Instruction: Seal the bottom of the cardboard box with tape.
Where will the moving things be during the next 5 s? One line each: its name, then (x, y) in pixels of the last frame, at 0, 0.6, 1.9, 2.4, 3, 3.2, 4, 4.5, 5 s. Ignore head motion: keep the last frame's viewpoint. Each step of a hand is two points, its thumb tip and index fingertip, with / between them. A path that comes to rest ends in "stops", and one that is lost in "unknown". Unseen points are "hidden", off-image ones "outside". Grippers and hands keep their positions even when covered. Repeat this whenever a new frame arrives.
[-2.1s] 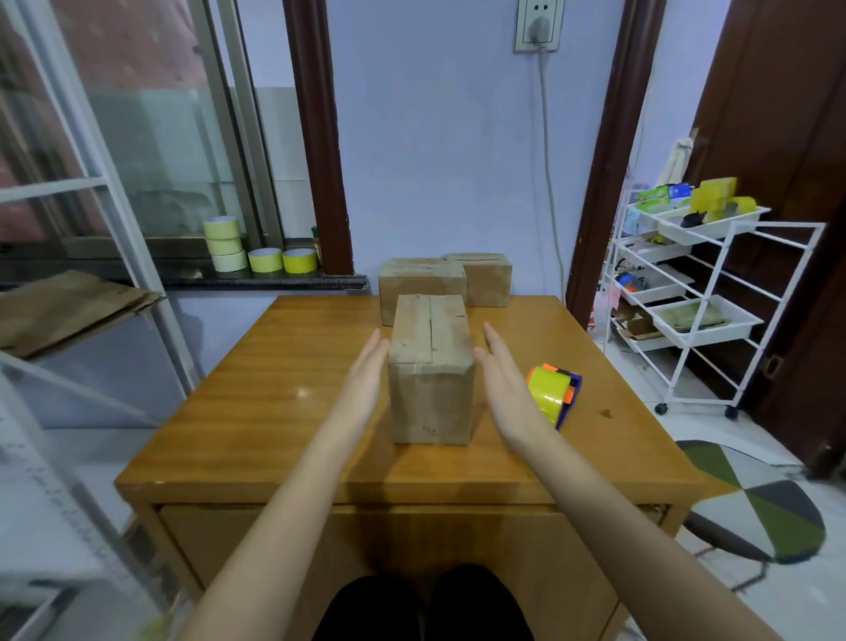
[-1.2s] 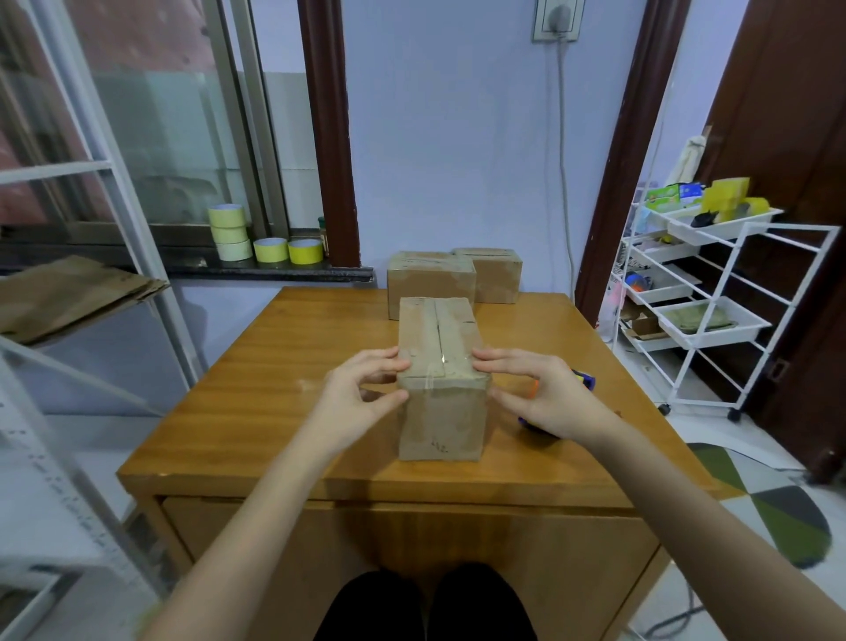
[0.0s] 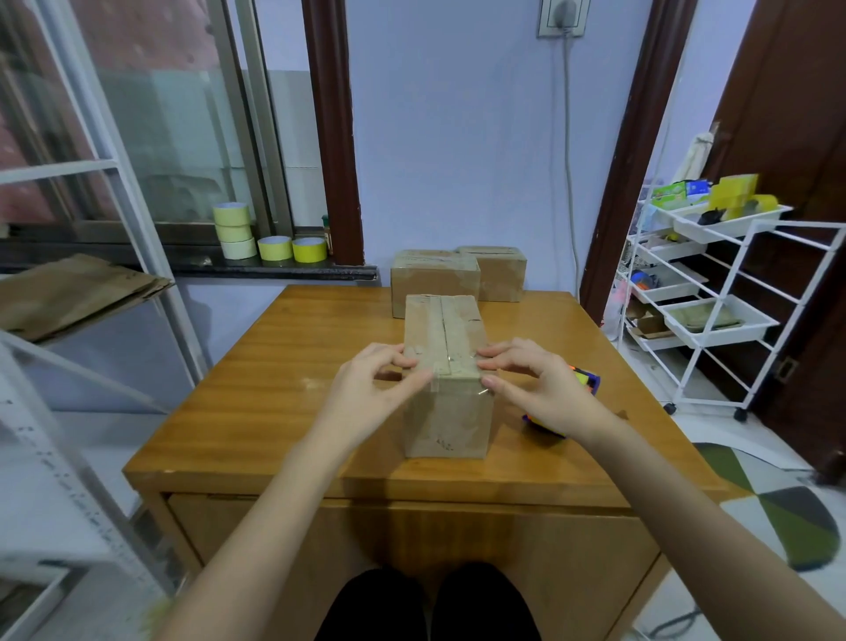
brown cardboard box: (447, 377) (447, 377) (440, 387) (425, 396) (443, 398) (447, 394) (447, 375) stops
blue and orange tape dispenser with yellow roll: (564, 399) (564, 399) (564, 399) (564, 399) (564, 399) (564, 399) (564, 399) (564, 399) (585, 397)
left hand: (427, 370)/(422, 367) (429, 380)/(415, 359) (463, 401)/(443, 382) (371, 398)/(373, 371) (392, 320)/(420, 298) (395, 320)/(426, 293) (489, 386)/(502, 349) (523, 407)/(501, 382) (579, 437)/(538, 368)
right hand: (483, 380)/(475, 366) (468, 386)/(477, 369) (472, 307)/(451, 300) (435, 324)/(431, 321) (471, 366)/(487, 362) (458, 372)/(466, 353) (599, 416)/(586, 404) (584, 439)/(571, 403) (576, 439)/(562, 416)

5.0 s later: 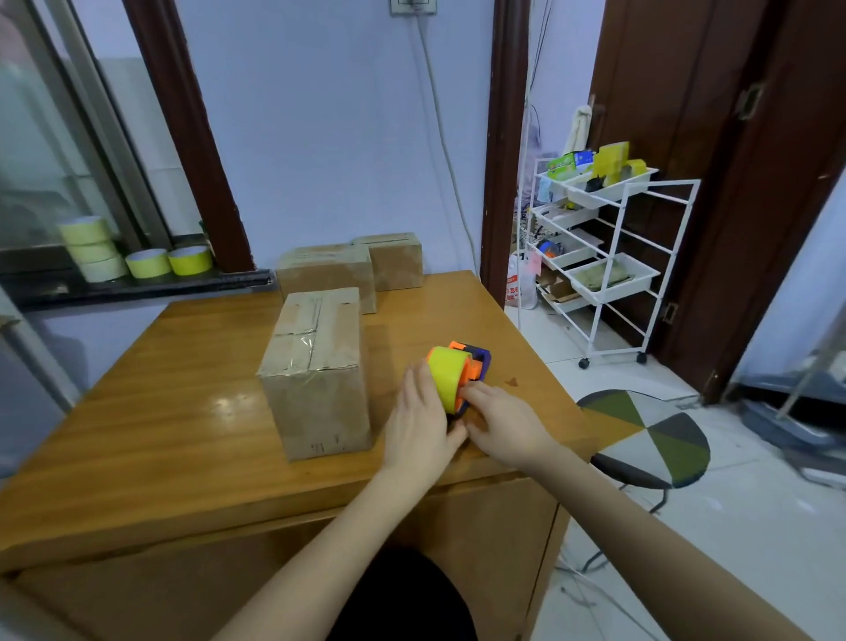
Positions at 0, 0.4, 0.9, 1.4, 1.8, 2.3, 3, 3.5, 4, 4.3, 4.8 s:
blue and orange tape dispenser with yellow roll: (455, 377) (461, 386) (459, 440) (302, 513) (236, 362) (55, 393) outside (82, 386) (135, 369) (312, 344) (278, 335)
left hand: (465, 414)/(420, 353) (462, 409)/(430, 387) (466, 347)/(446, 346) (419, 250)/(407, 274) (320, 337)/(339, 357) (279, 324)/(307, 328) (285, 334)/(296, 352) (272, 326)/(289, 355) (242, 326)/(250, 375) (206, 347)/(210, 396) (221, 341)/(218, 384)
right hand: (467, 415)/(453, 396) (469, 426)/(451, 399) (461, 405)/(459, 346) (399, 366)/(392, 320) (385, 285)/(427, 252) (330, 313)/(392, 267) (315, 318)/(390, 286) (335, 310)/(400, 275) (365, 318)/(431, 272) (429, 297)/(507, 259) (422, 325)/(484, 268)

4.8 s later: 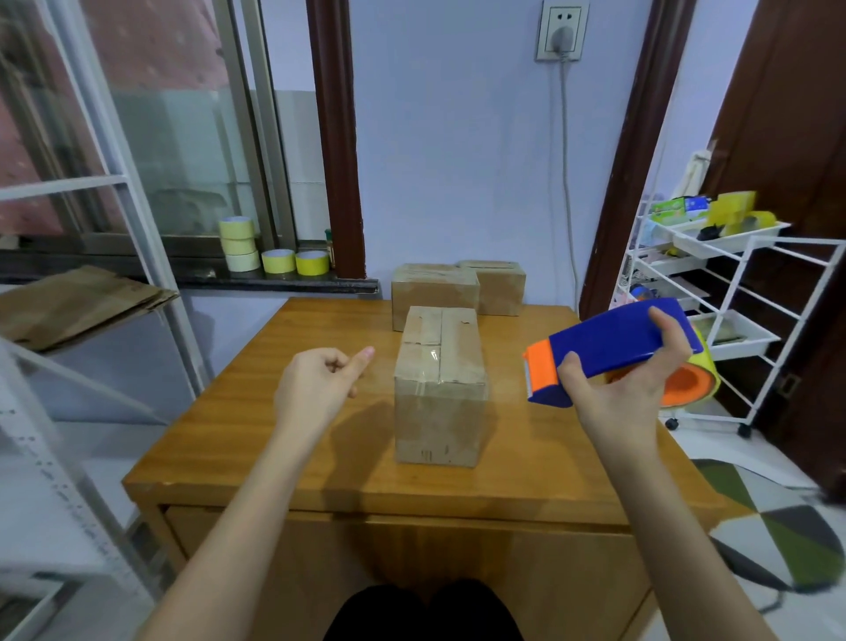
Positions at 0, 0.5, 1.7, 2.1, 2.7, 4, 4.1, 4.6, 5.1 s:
blue and orange tape dispenser with yellow roll: (621, 354) (587, 370) (560, 373) (557, 374) (557, 373) (554, 347) (540, 350) (531, 382) (542, 419)
left hand: (369, 341)/(360, 379) (378, 360)/(372, 399) (429, 437)/(393, 399) (401, 427)/(418, 373) (472, 388)/(477, 337) (468, 376)/(487, 337) (466, 382)/(488, 337) (465, 381)/(486, 343) (469, 384)/(486, 349)
right hand: (563, 356)/(643, 311) (541, 370)/(597, 324) (511, 374)/(559, 336) (512, 374)/(557, 339) (509, 372)/(553, 337) (526, 355)/(551, 291) (513, 369)/(533, 306) (526, 421)/(524, 370) (551, 460)/(535, 416)

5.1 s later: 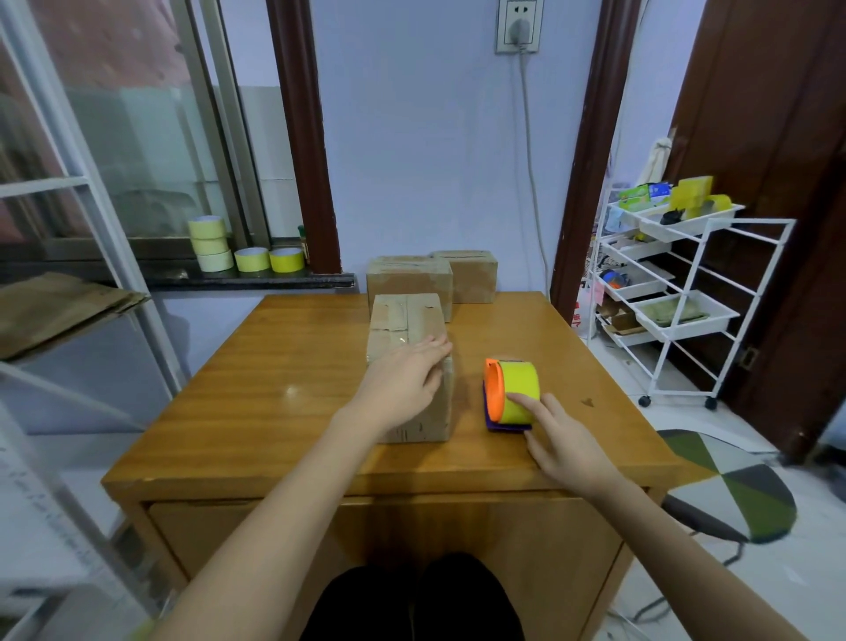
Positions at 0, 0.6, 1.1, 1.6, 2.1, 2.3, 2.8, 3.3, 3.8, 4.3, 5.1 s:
left hand: (440, 364)/(456, 331) (358, 327)/(364, 323) (347, 353)/(343, 323) (380, 383)/(383, 361) (380, 399)/(385, 364) (379, 377)/(384, 362) (398, 341)/(382, 365) (396, 377)/(374, 366) (384, 367)/(382, 366) (427, 385)/(430, 331) (401, 332)/(390, 292)
right hand: (522, 433)/(505, 391) (453, 354)/(461, 330) (473, 364)/(457, 334) (443, 377)/(434, 359) (441, 395)/(435, 366) (443, 372)/(438, 363) (417, 345)/(443, 362) (430, 381)/(436, 364) (444, 370)/(435, 361) (454, 364)/(440, 345) (403, 428)/(462, 326)

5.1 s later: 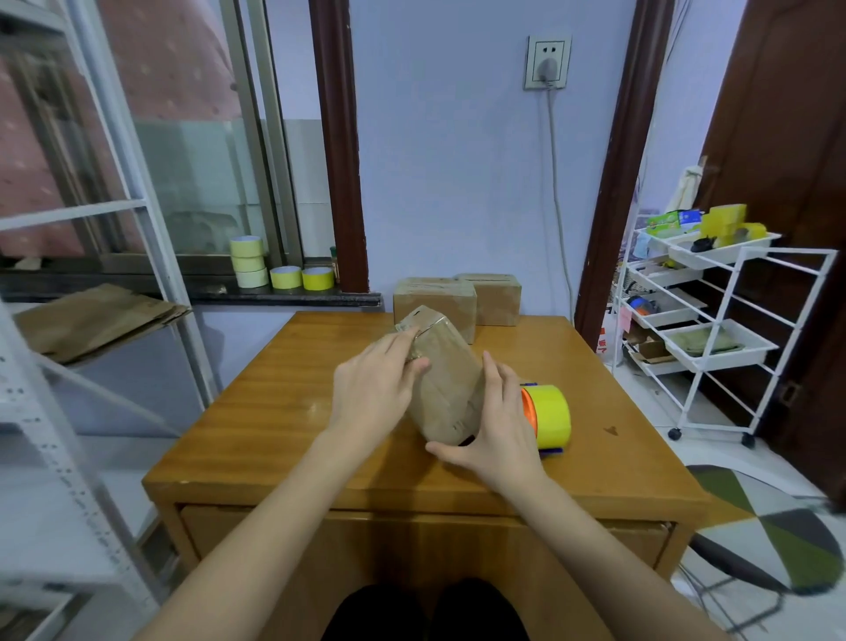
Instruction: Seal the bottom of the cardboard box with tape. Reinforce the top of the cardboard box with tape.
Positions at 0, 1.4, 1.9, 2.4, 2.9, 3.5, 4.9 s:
brown cardboard box: (440, 377) (422, 406) stops
blue and orange tape dispenser with yellow roll: (539, 419) (539, 419) (539, 419) (539, 419) (540, 416) (591, 359) (451, 309)
left hand: (427, 352)/(417, 313) (372, 442)/(354, 356) (392, 367)/(397, 348) (385, 358)/(393, 342) (509, 411)/(520, 403) (570, 363)/(574, 330) (380, 225)/(406, 246)
right hand: (425, 445)/(486, 348) (435, 396)/(439, 348) (431, 379)/(442, 345) (554, 458)/(574, 390) (539, 455)/(534, 401) (605, 357)/(607, 317) (414, 349)/(427, 297)

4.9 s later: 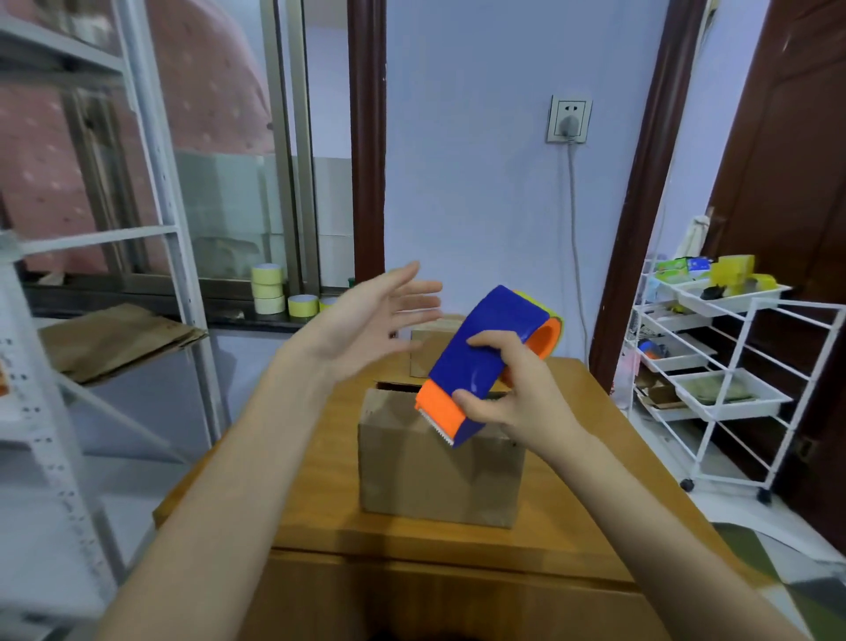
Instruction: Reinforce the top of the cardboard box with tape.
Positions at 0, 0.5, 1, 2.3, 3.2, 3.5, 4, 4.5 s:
blue and orange tape dispenser with yellow roll: (492, 359) (473, 340) (460, 341) (467, 339) (484, 352) (475, 356) stops
left hand: (423, 272)/(444, 292) (403, 368)/(427, 377) (401, 358)/(425, 360) (383, 337)/(384, 351) (349, 358)/(346, 371) (348, 372)/(345, 387) (364, 397)/(363, 417) (356, 391)/(360, 386)
right hand: (450, 396)/(465, 345) (450, 340)/(473, 314) (436, 345)/(478, 307) (461, 321)/(499, 294) (440, 355)/(466, 314) (434, 361)/(450, 316) (426, 367)/(434, 328) (427, 364)/(438, 324)

